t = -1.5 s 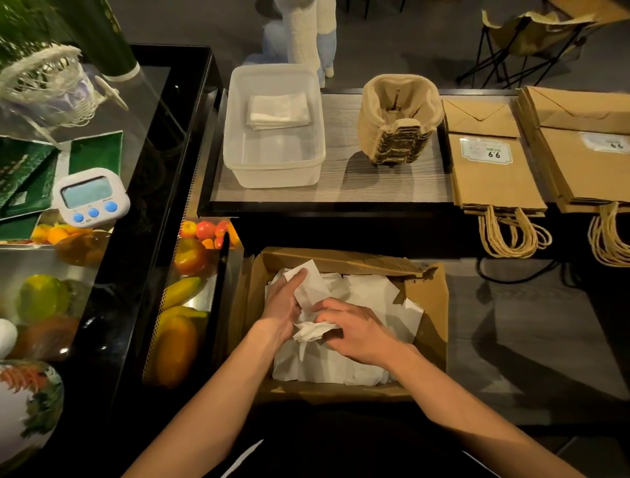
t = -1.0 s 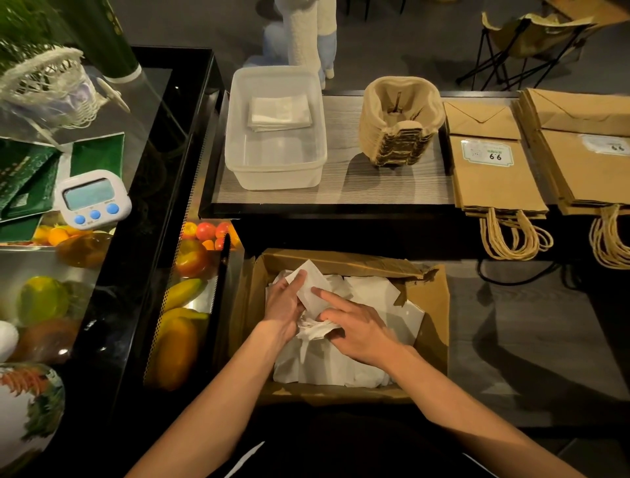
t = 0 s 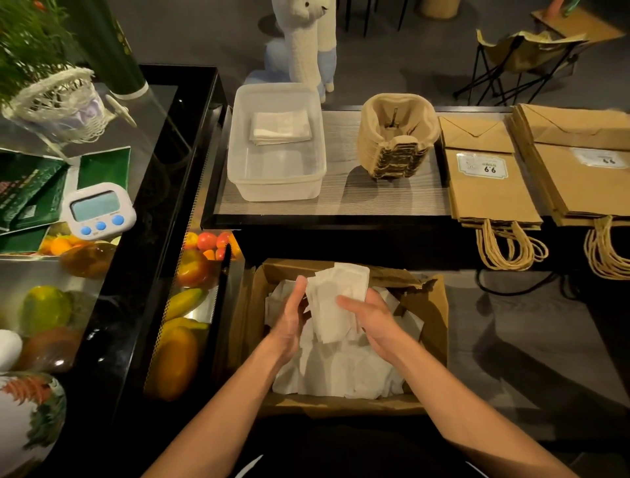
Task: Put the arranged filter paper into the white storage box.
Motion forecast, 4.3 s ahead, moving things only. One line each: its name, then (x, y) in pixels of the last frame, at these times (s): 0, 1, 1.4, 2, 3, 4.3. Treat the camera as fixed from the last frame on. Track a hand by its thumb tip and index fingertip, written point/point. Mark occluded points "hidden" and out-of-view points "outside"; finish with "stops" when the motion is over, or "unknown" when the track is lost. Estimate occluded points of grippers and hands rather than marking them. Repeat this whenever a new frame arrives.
stack of white filter papers: (335, 303) (322, 306) (323, 311) (322, 323) (310, 306) (331, 350)
left hand: (307, 273)/(326, 281) (320, 290)/(330, 291) (313, 282)/(337, 288) (328, 300)/(342, 299) (312, 291)/(334, 291) (340, 328)/(344, 330)
right hand: (334, 295)/(340, 280) (361, 260)/(356, 251) (328, 289)/(328, 264) (325, 290)/(320, 274) (310, 328)/(321, 299) (378, 354)/(377, 342)

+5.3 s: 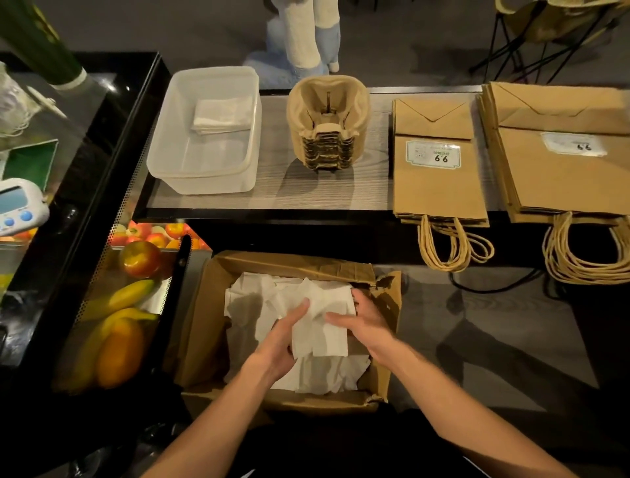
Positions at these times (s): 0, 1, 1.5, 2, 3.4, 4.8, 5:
stack of white filter papers: (319, 320) (308, 312) (304, 319) (286, 328) (305, 324) stops
left hand: (307, 303)/(321, 306) (301, 305)/(306, 306) (290, 296)/(308, 298) (289, 309)/(303, 309) (302, 318)/(309, 318) (313, 329)/(306, 323) (306, 331)/(303, 324)
right hand: (324, 316)/(335, 292) (329, 297)/(327, 291) (328, 290)/(331, 272) (335, 298)/(329, 287) (320, 314)/(326, 295) (329, 296)/(328, 304) (339, 287)/(333, 287)

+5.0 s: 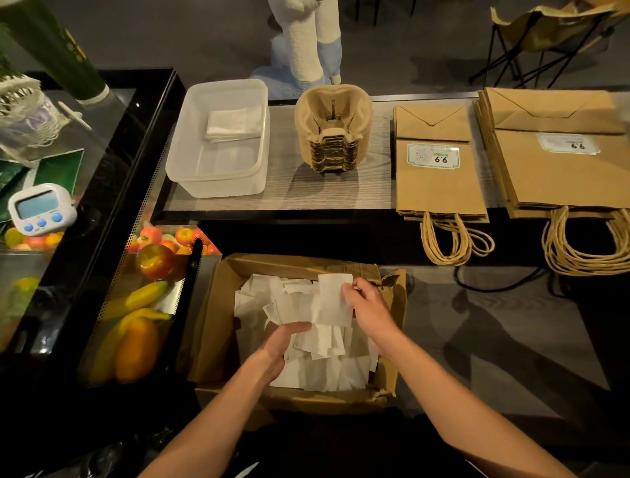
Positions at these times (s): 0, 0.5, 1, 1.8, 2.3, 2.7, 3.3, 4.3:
stack of white filter papers: (315, 323) (318, 318) (316, 320) (322, 316) (321, 316) (321, 315) (321, 312) (316, 298)
left hand: (314, 328)/(311, 322) (323, 325)/(320, 319) (307, 309)/(320, 311) (316, 320)/(320, 314) (308, 306)/(315, 306) (307, 308)/(314, 308) (303, 302)/(309, 303) (329, 308)/(306, 290)
right hand: (346, 284)/(340, 285) (323, 307)/(338, 292) (319, 307)/(333, 291) (339, 303)/(344, 285) (337, 308)/(342, 293) (340, 306)/(341, 295) (345, 303)/(343, 288) (342, 299)/(340, 297)

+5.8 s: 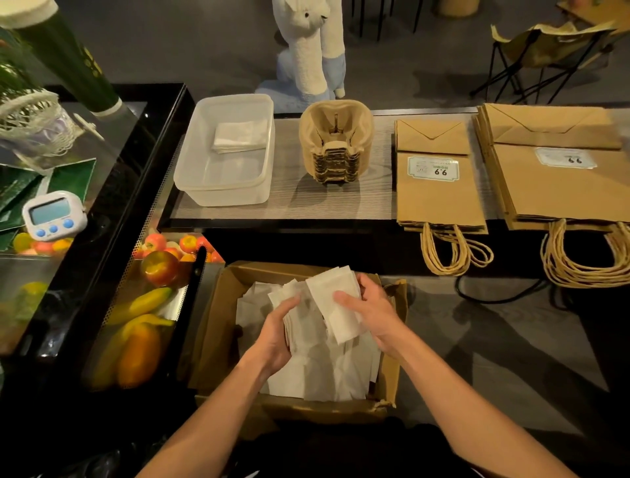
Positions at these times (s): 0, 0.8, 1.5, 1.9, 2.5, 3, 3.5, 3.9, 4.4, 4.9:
stack of white filter papers: (317, 309) (307, 286) (313, 188) (323, 188) (320, 188) (330, 192) (328, 190) (327, 196) stops
left hand: (301, 295)/(313, 297) (312, 276)/(319, 272) (311, 207)/(299, 168) (319, 201)/(306, 164) (323, 197)/(309, 165) (320, 204)/(306, 167) (326, 202)/(304, 166) (313, 204)/(313, 187) (321, 209)/(308, 173) (316, 203)/(304, 171)
right hand: (332, 293)/(342, 274) (318, 287)/(317, 285) (337, 204)/(334, 169) (336, 203)/(345, 165) (337, 203)/(335, 173) (341, 205)/(362, 167) (338, 209)/(361, 164) (341, 210)/(354, 180) (341, 204)/(352, 186) (338, 205)/(349, 178)

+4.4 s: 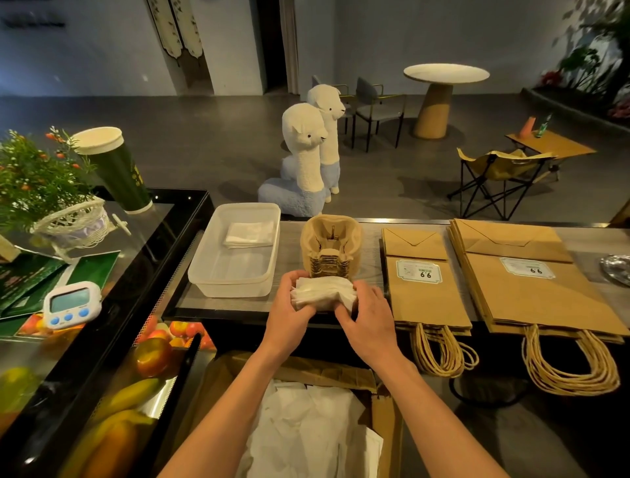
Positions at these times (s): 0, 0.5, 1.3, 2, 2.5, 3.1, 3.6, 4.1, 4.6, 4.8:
stack of white filter papers: (323, 292) (322, 292) (322, 299) (323, 293) (323, 293) (311, 278) (248, 250) (237, 236) (247, 232) (248, 238)
left hand: (318, 305)/(308, 273) (314, 299)/(305, 271) (302, 283)/(300, 271) (311, 307)/(309, 277) (312, 300)/(305, 276) (299, 282)/(293, 260) (205, 239)/(230, 237) (213, 233)/(206, 217) (242, 243)/(236, 227) (243, 251)/(239, 237)
right hand: (337, 301)/(346, 285) (333, 303)/(343, 279) (336, 312)/(335, 287) (332, 308)/(340, 275) (333, 300)/(340, 275) (325, 290)/(328, 272) (273, 260)/(264, 244) (246, 221)/(260, 207) (250, 235)/(252, 216) (247, 238)/(250, 226)

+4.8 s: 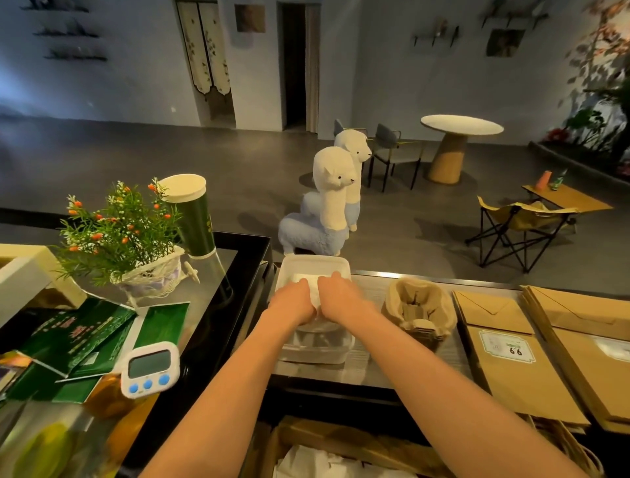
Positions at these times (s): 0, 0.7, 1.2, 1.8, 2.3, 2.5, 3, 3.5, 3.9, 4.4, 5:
stack of white filter papers: (313, 292) (315, 300) (315, 299) (315, 302) stops
left hand: (313, 308)/(305, 291) (315, 311)/(312, 297) (311, 311)/(313, 287) (311, 310)/(313, 302) (327, 339)/(329, 334) (338, 388)/(342, 380) outside outside outside outside outside
right hand: (322, 297)/(322, 282) (322, 307)/(324, 295) (326, 304)/(322, 287) (322, 302)/(324, 297) (358, 334)/(358, 324) (368, 390)/(365, 384) outside outside outside outside outside

